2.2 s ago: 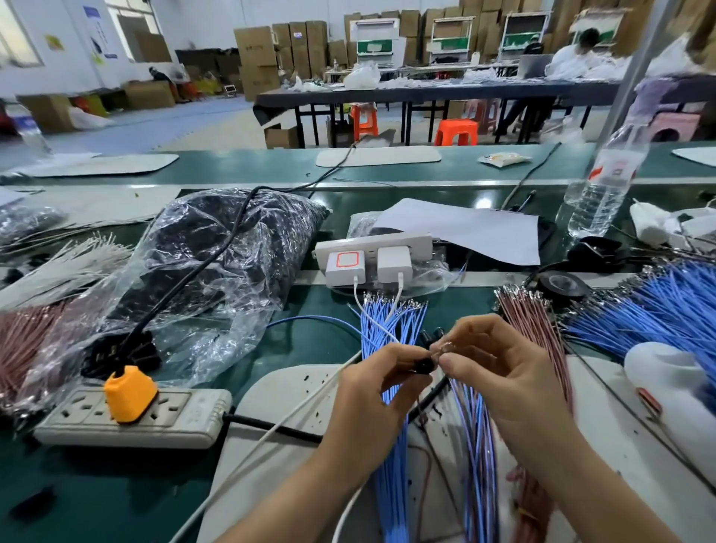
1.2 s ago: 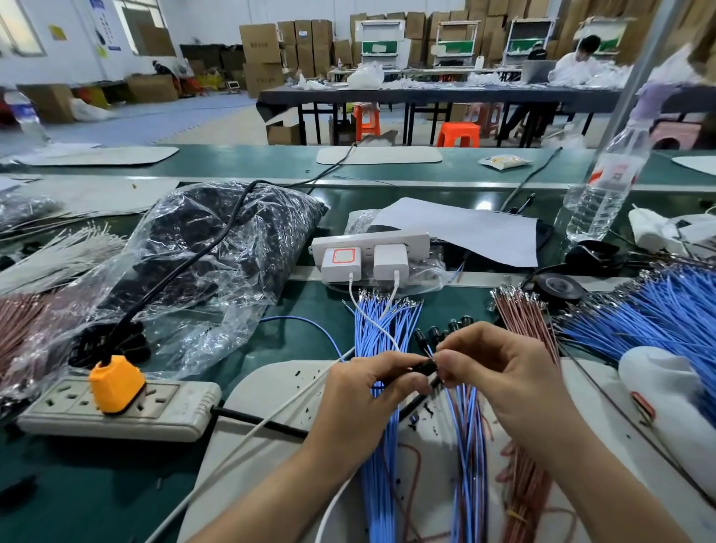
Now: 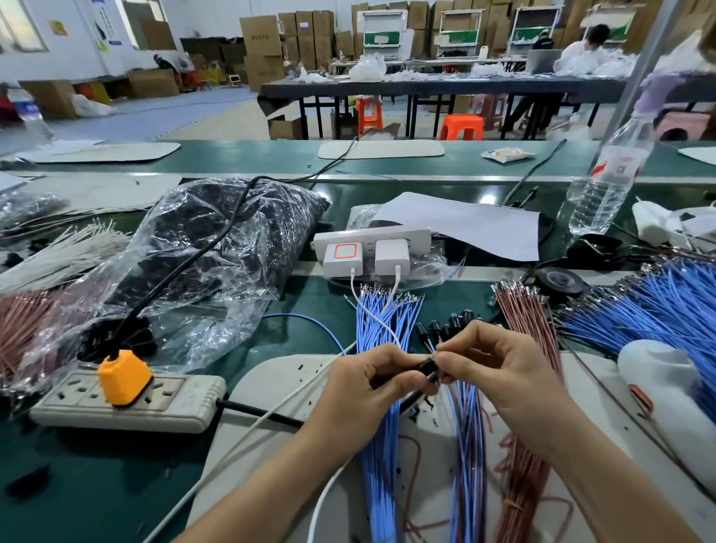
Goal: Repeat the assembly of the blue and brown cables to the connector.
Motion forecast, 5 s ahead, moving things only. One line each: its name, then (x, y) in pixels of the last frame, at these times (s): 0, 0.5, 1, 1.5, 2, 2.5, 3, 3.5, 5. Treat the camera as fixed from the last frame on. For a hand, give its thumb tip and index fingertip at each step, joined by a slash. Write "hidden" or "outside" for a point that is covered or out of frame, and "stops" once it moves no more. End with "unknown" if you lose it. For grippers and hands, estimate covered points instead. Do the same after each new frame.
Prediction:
black connector with blue and brown wires: (428, 367) (425, 370) (425, 360) (413, 354) (416, 358) (429, 370) (428, 375) (428, 362) hidden
left hand: (425, 373)/(431, 365) (428, 379)/(432, 369) (424, 367)/(431, 356) (412, 363)/(417, 351) (416, 363)/(425, 350) (425, 372)/(437, 358) (426, 375)/(435, 367) (428, 362)/(444, 350) unknown
right hand: (432, 363)/(439, 360) (435, 361)/(432, 358) (433, 363)/(433, 351) (447, 344)/(443, 343) (429, 359)/(427, 350) (437, 359)/(435, 365) (432, 369)/(433, 376) (442, 360)/(399, 360) unknown

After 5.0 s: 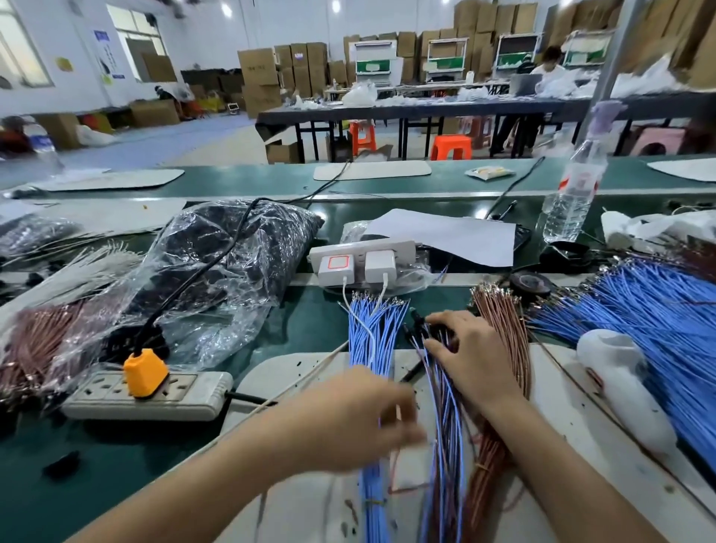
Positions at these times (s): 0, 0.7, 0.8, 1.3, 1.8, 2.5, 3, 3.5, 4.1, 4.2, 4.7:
small black connector: hidden hidden hidden hidden hidden (318, 279) (382, 322) (376, 327) (384, 332) (386, 333) (391, 334)
single blue wire: hidden hidden (388, 357) (457, 309) (468, 315) (488, 314) (489, 300) (499, 321) (508, 343) (509, 347) (514, 345)

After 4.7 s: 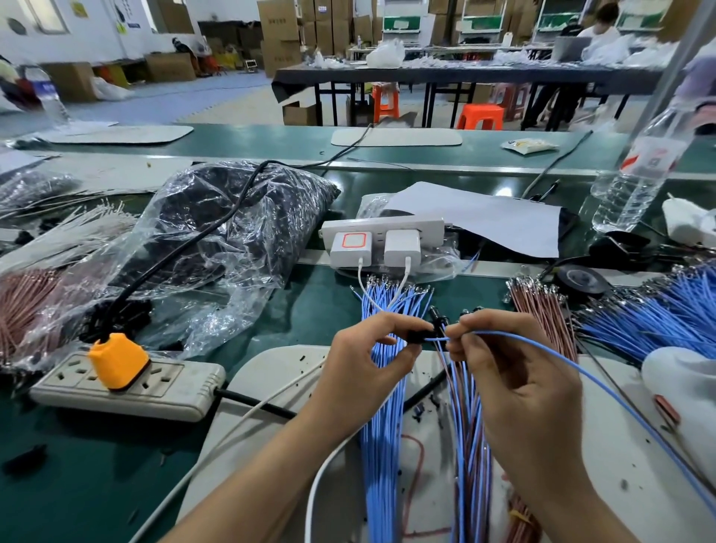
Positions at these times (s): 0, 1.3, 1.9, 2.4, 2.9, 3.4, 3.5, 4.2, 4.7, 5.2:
small black connector: (415, 336) (579, 307) (448, 348) (443, 346) (442, 348) (441, 349) (441, 350) (434, 338) stops
single blue wire: (584, 372) (421, 283) (354, 319) (353, 322) (356, 322) (358, 321) (357, 320) (350, 309) (355, 313) (358, 318)
single brown wire: hidden hidden hidden hidden hidden hidden hidden hidden (549, 351) (549, 331)
left hand: (416, 340)/(430, 320) (278, 280)/(276, 260) (427, 346)/(440, 328) (430, 345)/(437, 334) (432, 350)/(434, 341) (432, 349)/(437, 339) (433, 349)/(439, 339) (437, 343)/(440, 322) (435, 349)/(443, 328) (445, 349)/(448, 327)
right hand: (463, 333)/(461, 325) (591, 297)/(624, 304) (433, 352)/(446, 339) (428, 352)/(435, 332) (426, 356)/(434, 338) (430, 353)/(433, 338) (430, 355)/(432, 339) (516, 308)/(521, 310) (535, 343)/(545, 358) (533, 323)/(539, 334)

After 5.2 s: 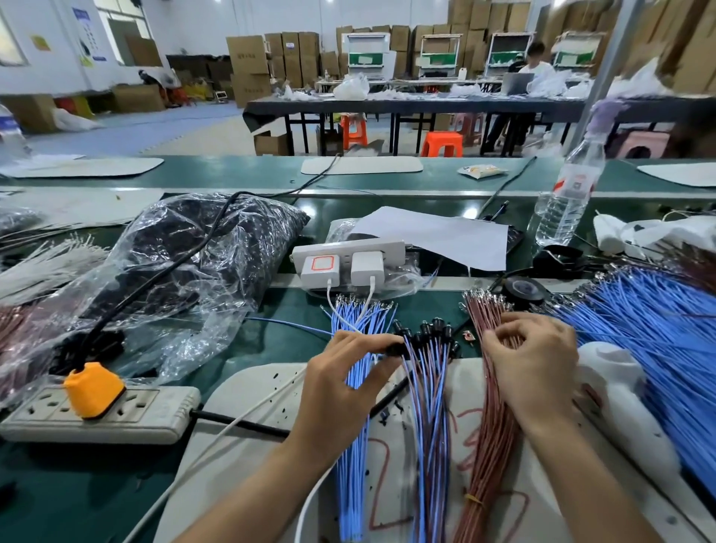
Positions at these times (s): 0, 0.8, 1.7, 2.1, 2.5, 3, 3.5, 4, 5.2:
small black connector: (395, 349) (341, 314) (453, 426) (442, 396) (387, 351) (394, 356) (397, 359) (385, 339) (398, 350)
single blue wire: (324, 333) (281, 319) (312, 373) (309, 360) (320, 342) (322, 344) (313, 356) (300, 355) (314, 346)
single brown wire: (494, 335) (382, 366) (473, 330) (513, 323) (522, 316) (535, 362) (544, 410) (524, 386) (384, 456)
left hand: (402, 355)/(404, 335) (342, 321)/(353, 312) (459, 424)/(459, 414) (439, 399)/(447, 396) (381, 354)/(396, 343) (390, 358)/(402, 346) (396, 358)/(404, 347) (383, 349)/(387, 333) (389, 352)/(417, 330)
right hand: (482, 328)/(486, 338) (408, 423)/(407, 423) (506, 305)/(481, 303) (478, 314)/(465, 309) (481, 307)/(451, 314) (443, 325)/(422, 328) (403, 340)/(380, 325) (383, 381)/(391, 354) (394, 388)/(389, 386)

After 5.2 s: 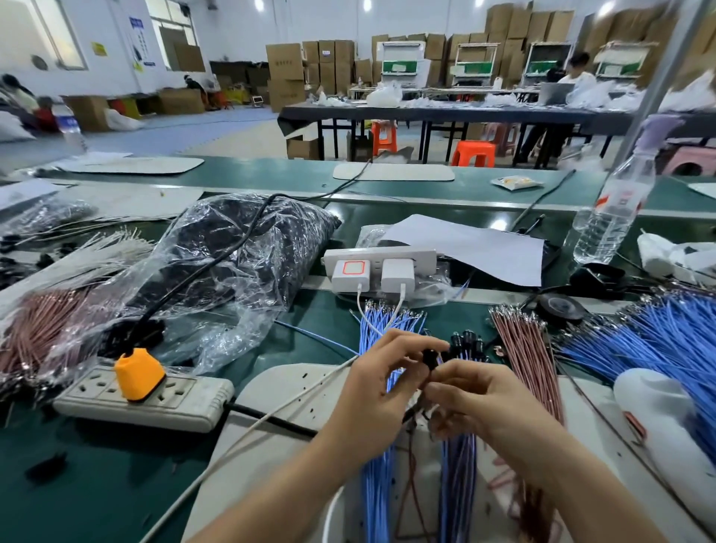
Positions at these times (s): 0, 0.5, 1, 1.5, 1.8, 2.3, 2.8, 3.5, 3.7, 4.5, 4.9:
small black connector: (431, 359) (439, 376) (439, 378) (436, 375) (437, 374) (438, 374) (436, 376) (429, 362) (429, 362) (430, 367) (432, 367)
single blue wire: (347, 349) (349, 335) (349, 340) (351, 338) (352, 340) (351, 340) (353, 343) (348, 335) (344, 333) (351, 333) (351, 336)
single brown wire: (412, 465) (408, 467) (402, 473) (411, 469) (417, 468) (421, 476) (428, 493) (424, 484) (421, 481) (429, 488) (414, 484)
left hand: (421, 361)/(451, 341) (445, 380)/(447, 360) (446, 380)/(444, 363) (441, 381)/(441, 362) (440, 381)/(443, 364) (441, 380)/(443, 362) (442, 385)/(443, 365) (433, 373)/(437, 359) (432, 371)/(436, 357) (438, 379)/(439, 362) (439, 377)/(441, 355)
right hand: (425, 397)/(419, 395) (428, 393)/(433, 380) (426, 395)/(436, 385) (429, 392)/(425, 379) (429, 389)/(426, 378) (431, 389)/(427, 377) (431, 388)/(427, 379) (483, 313)/(472, 304) (493, 309)/(480, 303) (444, 356)/(447, 347) (449, 369)/(445, 354)

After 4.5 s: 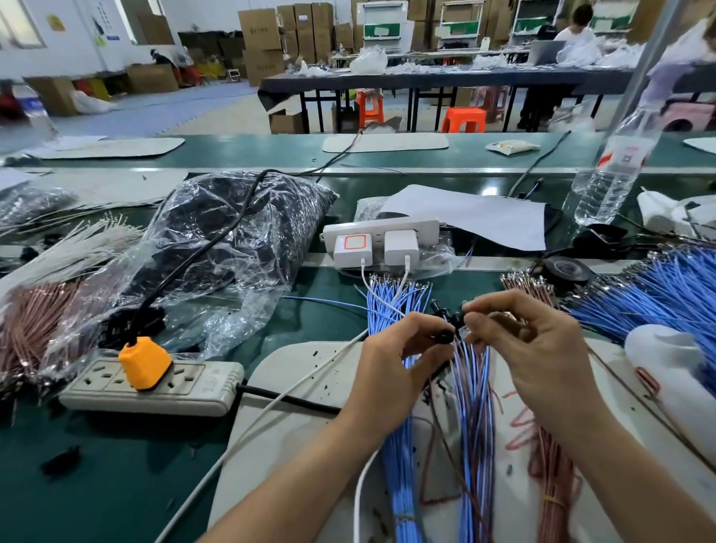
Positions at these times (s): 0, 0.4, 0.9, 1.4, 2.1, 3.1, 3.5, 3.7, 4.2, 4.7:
small black connector: (444, 337) (446, 336) (451, 343) (452, 345) (460, 359) (453, 347) (441, 339) (441, 336) (459, 338) (454, 339)
single blue wire: (360, 308) (362, 311) (347, 333) (350, 336) (351, 344) (349, 339) (357, 329) (361, 324) (362, 327) (362, 320)
single brown wire: (450, 453) (435, 451) (421, 477) (421, 492) hidden (431, 441) (438, 441) (446, 438) (438, 430) (447, 430)
left hand: (452, 348)/(453, 331) (453, 346)/(455, 324) (451, 348)/(452, 332) (451, 351)/(455, 344) (468, 365)/(466, 354) (460, 350)/(460, 348) (446, 346)/(454, 330) (444, 342)/(449, 328) (461, 346)/(446, 328) (444, 342)/(446, 335)
right hand: (460, 324)/(462, 315) (464, 337)/(461, 323) (464, 347)/(458, 335) (460, 351)/(465, 340) (478, 361)/(474, 353) (486, 319)/(490, 313) (473, 332)/(470, 325) (473, 328)/(476, 325) (446, 346)/(450, 330) (441, 348)/(446, 333)

